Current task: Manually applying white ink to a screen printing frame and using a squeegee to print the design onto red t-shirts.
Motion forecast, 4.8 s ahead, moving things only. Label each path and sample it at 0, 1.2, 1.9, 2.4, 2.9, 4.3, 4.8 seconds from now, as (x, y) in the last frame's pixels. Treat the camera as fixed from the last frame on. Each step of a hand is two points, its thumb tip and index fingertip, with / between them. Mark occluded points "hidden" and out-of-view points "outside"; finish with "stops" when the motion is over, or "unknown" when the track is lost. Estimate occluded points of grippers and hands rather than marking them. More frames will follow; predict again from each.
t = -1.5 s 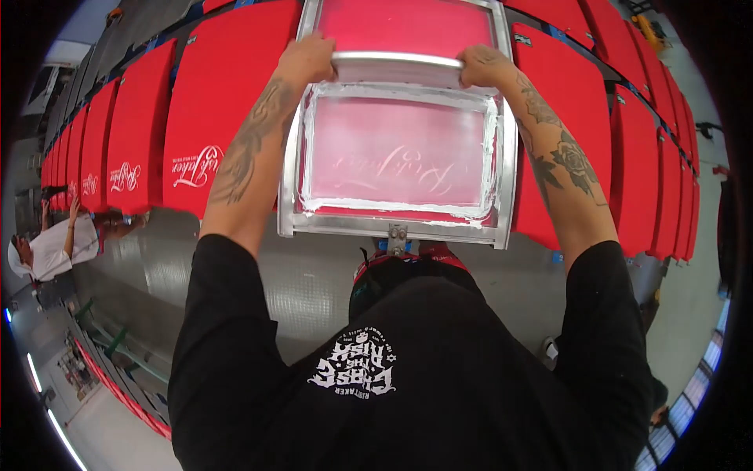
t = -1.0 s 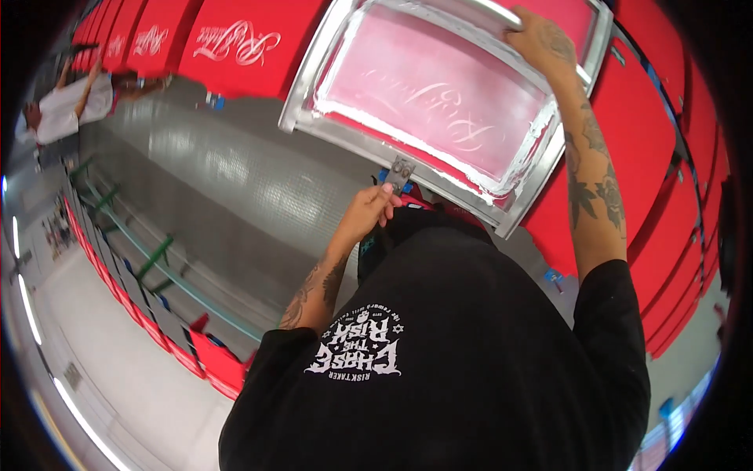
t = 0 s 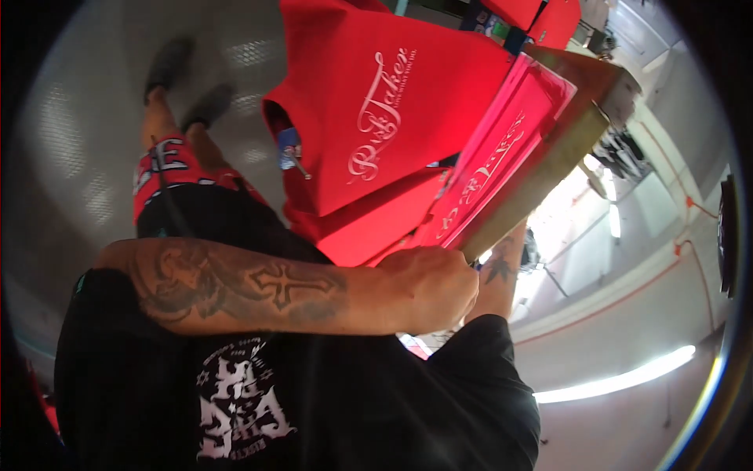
aluminum screen printing frame: (512, 147) (417, 121) (415, 100) (412, 93) (435, 109) (415, 119) (397, 102)
metal-handled squeegee: hidden (473, 132) (459, 98) (337, 164) (411, 208) (386, 203) (376, 207)
left hand: (474, 293)/(439, 297) (336, 187)/(294, 201) (303, 168)/(278, 177) (293, 172)/(272, 179) outside outside outside
right hand: (525, 176)/(526, 169) (457, 152)/(464, 148) (443, 149)/(452, 137) (344, 219)/(361, 193) (407, 219)/(399, 210) (391, 211)/(383, 197) (370, 220)/(362, 209)

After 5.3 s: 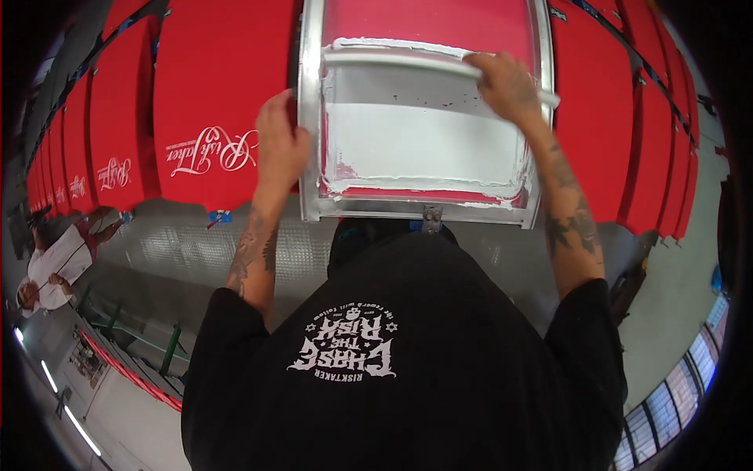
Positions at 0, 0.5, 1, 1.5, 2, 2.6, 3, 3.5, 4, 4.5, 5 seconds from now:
aluminum screen printing frame: (424, 82) (424, 82) (424, 82) (424, 82) (424, 82) (424, 82) (424, 82) (424, 82) (417, 90) (414, 84) (411, 96)
metal-handled squeegee: (435, 77) (431, 206) (433, 84) (431, 127) (429, 173) (428, 192) (438, 48) (419, 40) (416, 20) (426, 131) (478, 103)
left hand: (305, 124)/(293, 97) (340, 214)/(352, 195) (348, 88)/(344, 80) (342, 124)/(341, 116) (340, 167)/(341, 160) (342, 186)/(344, 181) (354, 50)/(346, 36) (373, 103)/(364, 82) (428, 221)/(419, 232) (432, 223)/(425, 234) (385, 195)/(375, 199)
right hand: (479, 83)/(471, 68) (507, 216)/(508, 204) (508, 108)/(509, 98) (504, 143)/(508, 133) (505, 179)/(506, 175) (504, 195)/(504, 194) (507, 72)/(506, 56) (473, 58)/(466, 40) (464, 37)/(454, 20) (470, 138)/(455, 124) (512, 144)/(521, 132)

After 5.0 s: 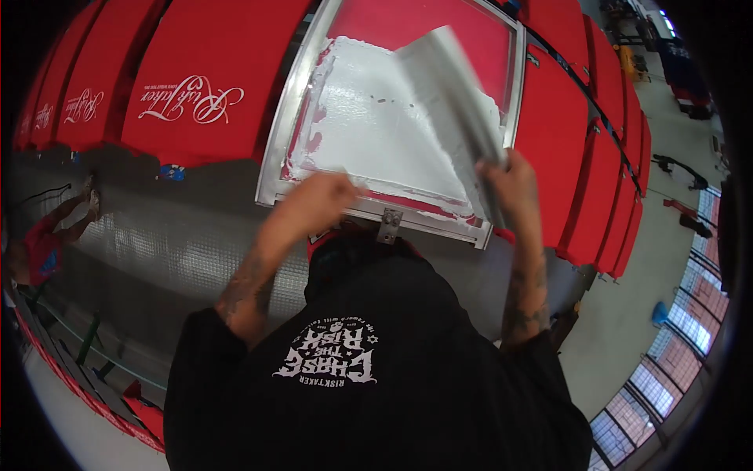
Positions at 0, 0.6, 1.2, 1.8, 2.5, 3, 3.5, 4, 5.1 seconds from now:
aluminum screen printing frame: (402, 100) (418, 93) (423, 107) (419, 120) (414, 103) stops
metal-handled squeegee: (459, 124) (495, 147) (497, 146) (491, 160) (428, 93) (402, 196) (417, 118) (407, 153) (439, 77)
left hand: (353, 189)/(340, 192) (258, 124)/(268, 144) (288, 127)/(289, 147) (294, 134)/(293, 147) (309, 119)/(306, 113) (333, 190)/(348, 178) (358, 100)/(357, 96) (345, 133)/(347, 129) (375, 69)/(372, 54)
right hand: (483, 166)/(492, 158) (501, 164)/(492, 156) (499, 158)/(494, 148) (501, 163)/(491, 159) (455, 113)/(458, 98) (456, 219)/(456, 207) (463, 144)/(468, 143) (456, 176)/(461, 172) (477, 111)/(482, 97)

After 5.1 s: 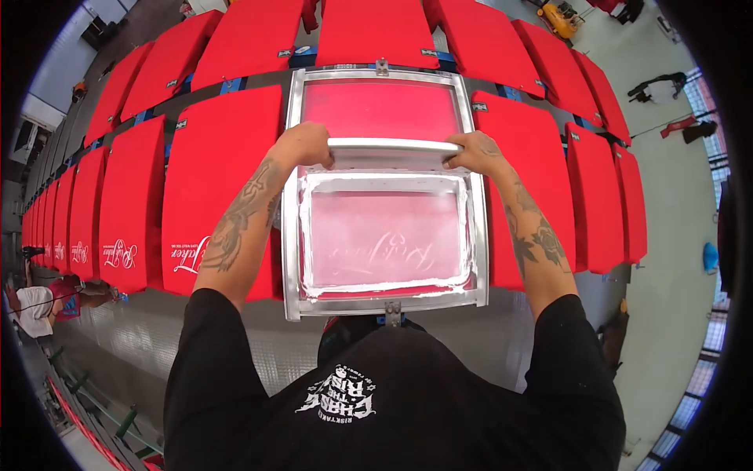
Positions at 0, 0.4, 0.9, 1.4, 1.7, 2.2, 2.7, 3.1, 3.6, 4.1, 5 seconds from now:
aluminum screen printing frame: (384, 186) (384, 186) (382, 192) (376, 192) (376, 203) (386, 193) (393, 189) (397, 194) (400, 203) (397, 207) (391, 190)
metal-handled squeegee: (392, 151) (384, 195) (386, 173) (391, 305) (411, 222) (476, 211) (480, 206) (478, 215) (480, 227) (487, 214) (395, 300)
left hand: (326, 170)/(319, 154) (375, 313)/(367, 323) (395, 321)/(394, 337) (401, 318)/(398, 330) (367, 306)/(358, 313) (275, 273)/(278, 281) (291, 262)/(298, 275) (291, 255)/(297, 267) (296, 266)/(299, 274) (300, 265)/(309, 269) (334, 309)/(341, 296)
right hand: (446, 169)/(446, 151) (421, 192)/(410, 180) (413, 182)/(404, 168) (427, 307)/(414, 298) (452, 252)/(462, 237) (487, 225)/(478, 218) (490, 229)/(485, 218) (488, 228)/(484, 221) (490, 236)/(482, 234) (485, 226)/(481, 219) (459, 301)/(453, 290)

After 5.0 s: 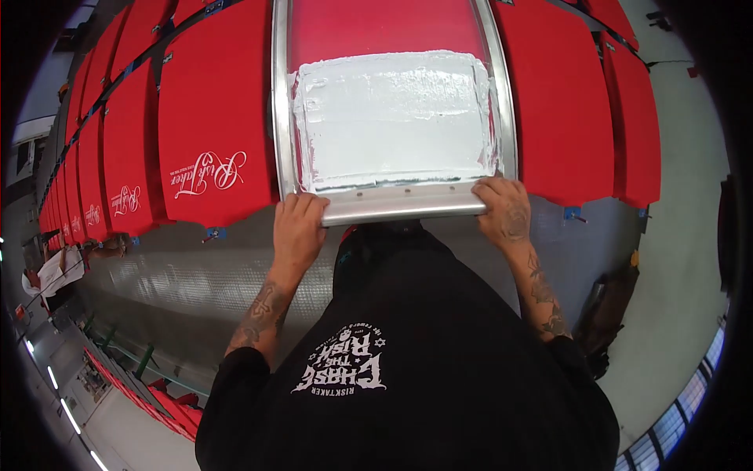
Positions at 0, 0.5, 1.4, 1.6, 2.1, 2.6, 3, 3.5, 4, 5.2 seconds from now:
aluminum screen printing frame: (391, 85) (391, 85) (391, 85) (391, 85) (391, 85) (391, 85) (373, 82) (384, 89) (386, 89) (399, 91)
metal-handled squeegee: (400, 204) (392, 82) (401, 202) (392, 114) (391, 30) (390, 69) (371, 47) (389, 100) (406, 171) (489, 102)
left hand: (320, 222)/(326, 203) (312, 102)/(313, 98) (322, 206)/(324, 201) (313, 124)/(315, 119) (316, 57)/(307, 41) (384, 230)/(384, 252) (398, 220)/(398, 231) (416, 221)/(419, 234) (408, 233)/(394, 244) (289, 172)/(300, 185)
right hand: (485, 205)/(477, 190) (469, 101)/(470, 93) (478, 198)/(477, 192) (468, 118)/(470, 115) (464, 44)/(461, 30) (422, 73)/(421, 60) (404, 50)/(389, 35) (430, 106)/(423, 96) (441, 183)/(438, 164) (501, 114)/(493, 111)

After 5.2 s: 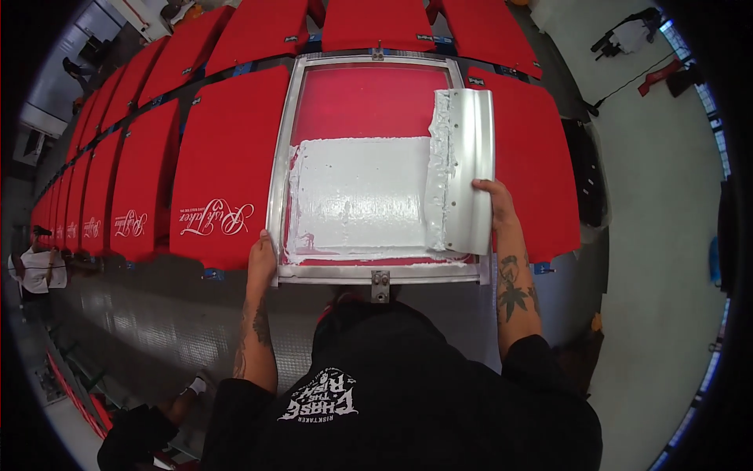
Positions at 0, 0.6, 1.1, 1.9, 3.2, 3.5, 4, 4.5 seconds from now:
aluminum screen printing frame: (379, 162) (385, 163) (366, 174) (373, 167) stops
metal-handled squeegee: (465, 171) (466, 182) (470, 177) (374, 169) (376, 232) (376, 211) (376, 250) (375, 138)
left hand: (263, 229)/(273, 246) (268, 217)/(272, 233) (274, 229)/(283, 246) (282, 209)/(274, 201) (306, 240)/(307, 232) (312, 216)/(312, 211) (312, 256)/(313, 251) (318, 149)/(313, 139)
right hand: (476, 181)/(468, 180) (473, 176)/(463, 178) (482, 190)/(471, 192) (407, 166)/(399, 155) (432, 235)/(437, 227) (432, 216)/(434, 211) (433, 254)/(433, 248) (424, 148)/(424, 136)

